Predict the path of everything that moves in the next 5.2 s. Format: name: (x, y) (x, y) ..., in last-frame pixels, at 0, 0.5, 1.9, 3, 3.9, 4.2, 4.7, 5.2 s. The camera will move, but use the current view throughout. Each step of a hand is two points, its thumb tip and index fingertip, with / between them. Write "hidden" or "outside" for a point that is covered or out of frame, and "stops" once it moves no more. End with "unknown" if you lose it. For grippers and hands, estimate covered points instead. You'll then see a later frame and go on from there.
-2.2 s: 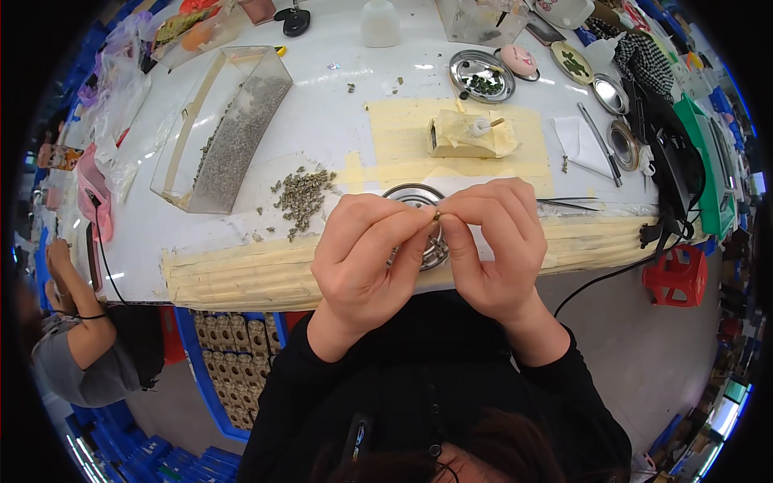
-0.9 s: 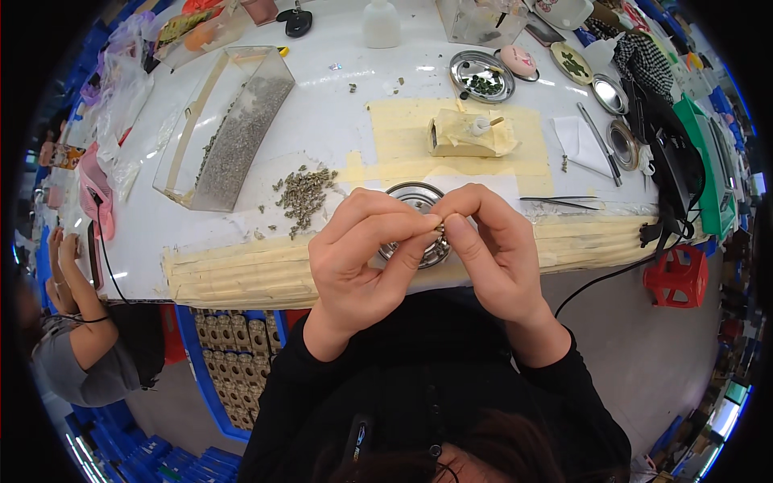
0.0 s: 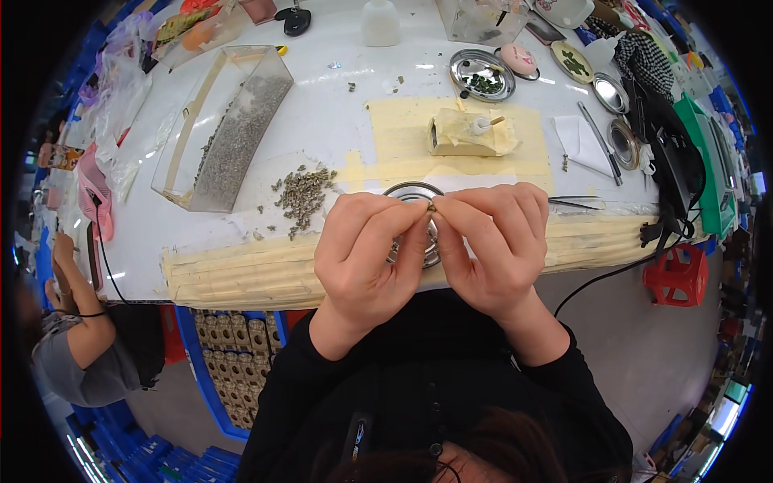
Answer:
small metal piece: (431, 208) (440, 225) (437, 215) (440, 224) (430, 209) (440, 226) (436, 216) (431, 211)
left hand: (421, 212)/(421, 207) (428, 228)/(428, 217) (425, 225)/(425, 212) (426, 227)/(429, 216) (418, 216)/(418, 207) (427, 229)/(425, 221) (422, 223)/(423, 216) (421, 219)/(419, 213)
right hand: (442, 212)/(447, 207) (441, 223)/(438, 226) (441, 217)/(448, 212) (440, 221)/(443, 221) (440, 212)/(445, 211) (438, 222)/(440, 224) (440, 217)/(446, 214) (442, 209)/(450, 209)

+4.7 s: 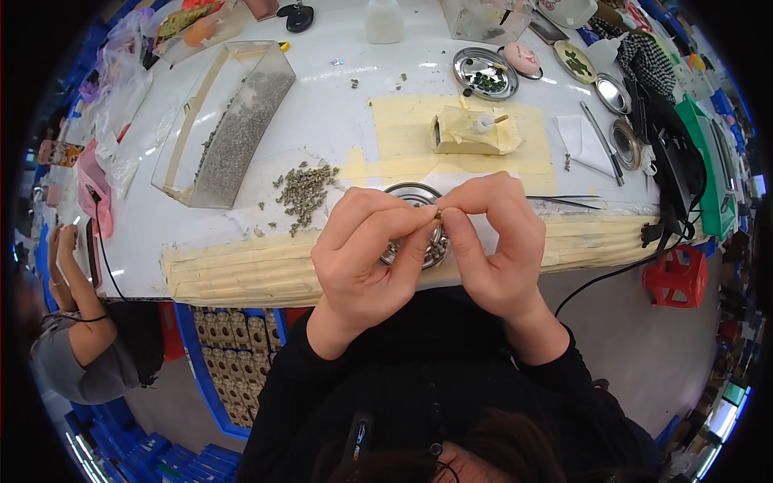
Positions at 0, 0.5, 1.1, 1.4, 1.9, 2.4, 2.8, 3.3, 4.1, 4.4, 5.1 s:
left hand: (424, 221)/(425, 213) (423, 217)/(421, 211) (432, 226)/(432, 216) (438, 233)/(434, 214) (423, 222)/(427, 203) (425, 222)/(426, 202) (432, 226)/(433, 209) (428, 219)/(425, 206) (429, 224)/(429, 208) stops

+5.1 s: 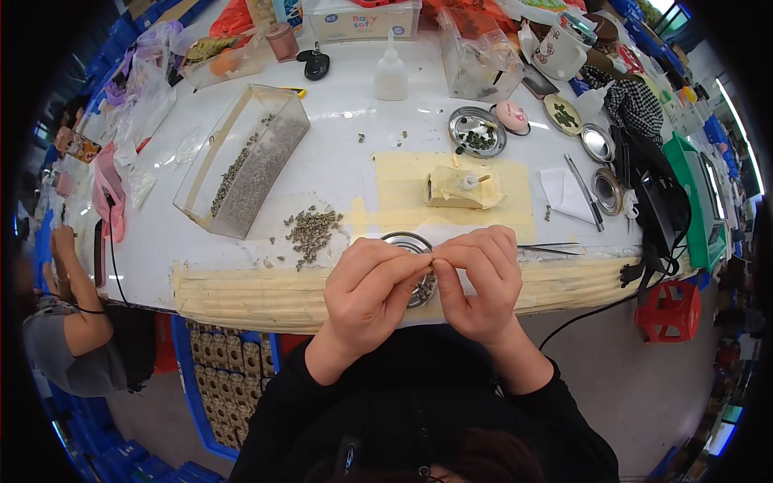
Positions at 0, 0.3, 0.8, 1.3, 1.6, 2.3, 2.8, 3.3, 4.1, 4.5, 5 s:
left hand: (423, 267)/(425, 255) (421, 265)/(421, 252) (413, 259)/(419, 248) (412, 255)/(413, 246) (421, 261)/(421, 253) (420, 263)/(418, 252) stops

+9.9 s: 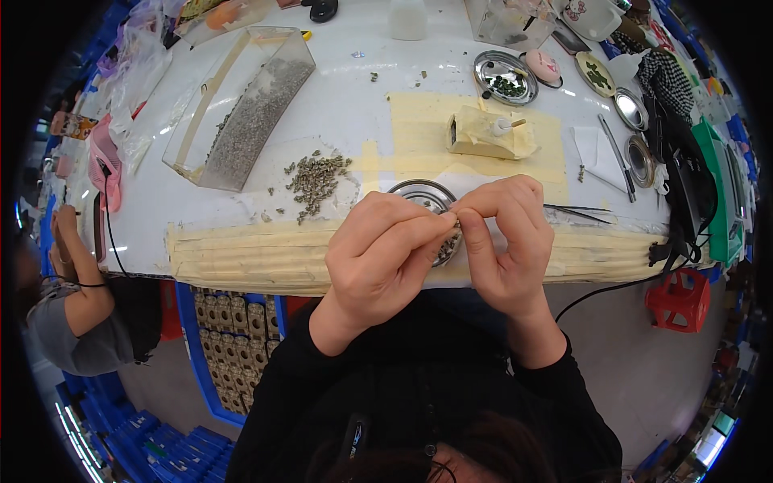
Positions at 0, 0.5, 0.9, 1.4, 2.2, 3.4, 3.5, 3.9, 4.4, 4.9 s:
small metal piece: (457, 222) (456, 219) (454, 216) (453, 216) (456, 219) (444, 209) (450, 210) (460, 228) (455, 219) (440, 205)
left hand: (441, 227)/(447, 215) (444, 227)/(445, 215) (439, 223)/(442, 210) (439, 226)/(442, 212) (441, 225)/(442, 213) (431, 218)/(435, 205) (434, 221)/(440, 208) (441, 237)/(452, 221) (437, 227)/(443, 215) (426, 214)/(429, 203)
right hand: (456, 211)/(465, 217) (455, 210)/(464, 215) (459, 214)/(468, 217) (458, 212)/(468, 217) (454, 210)/(461, 215) (449, 217)/(456, 206) (453, 216)/(459, 209) (458, 217)/(460, 222) (457, 214)/(460, 218) (446, 216)/(452, 200)

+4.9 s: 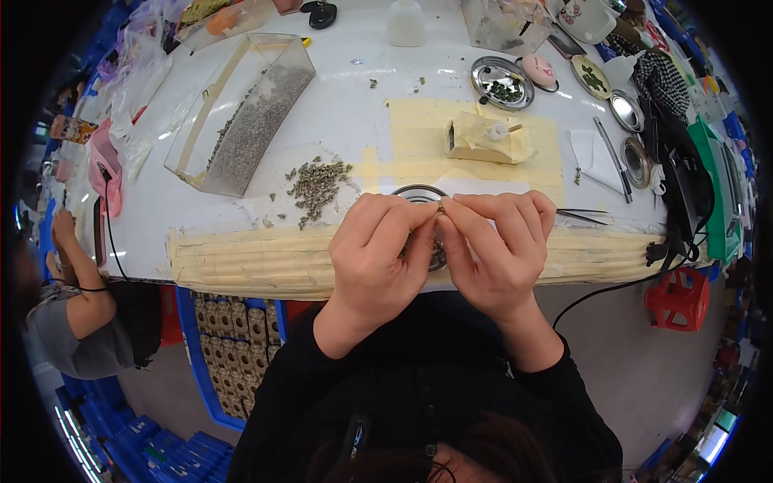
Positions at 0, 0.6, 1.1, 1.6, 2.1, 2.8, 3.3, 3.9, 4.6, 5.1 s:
small metal piece: (440, 209) (448, 220) (449, 219) (452, 224) (445, 215) (453, 228) (452, 223) (448, 217) (445, 217) (446, 209)
left hand: (426, 219)/(429, 207) (433, 227)/(438, 217) (434, 227)/(437, 217) (436, 230)/(440, 219) (432, 223)/(435, 213) (438, 234)/(443, 223) (437, 232)/(441, 223) (437, 224)/(441, 212) stops
right hand: (446, 221)/(451, 204) (452, 221)/(458, 218) (452, 223)/(457, 222) (453, 221)/(460, 222) (452, 223)/(457, 219) (454, 218)/(460, 222) (454, 216)/(455, 222) (454, 215)/(458, 218) (453, 213)/(454, 217) (469, 205)/(456, 207)

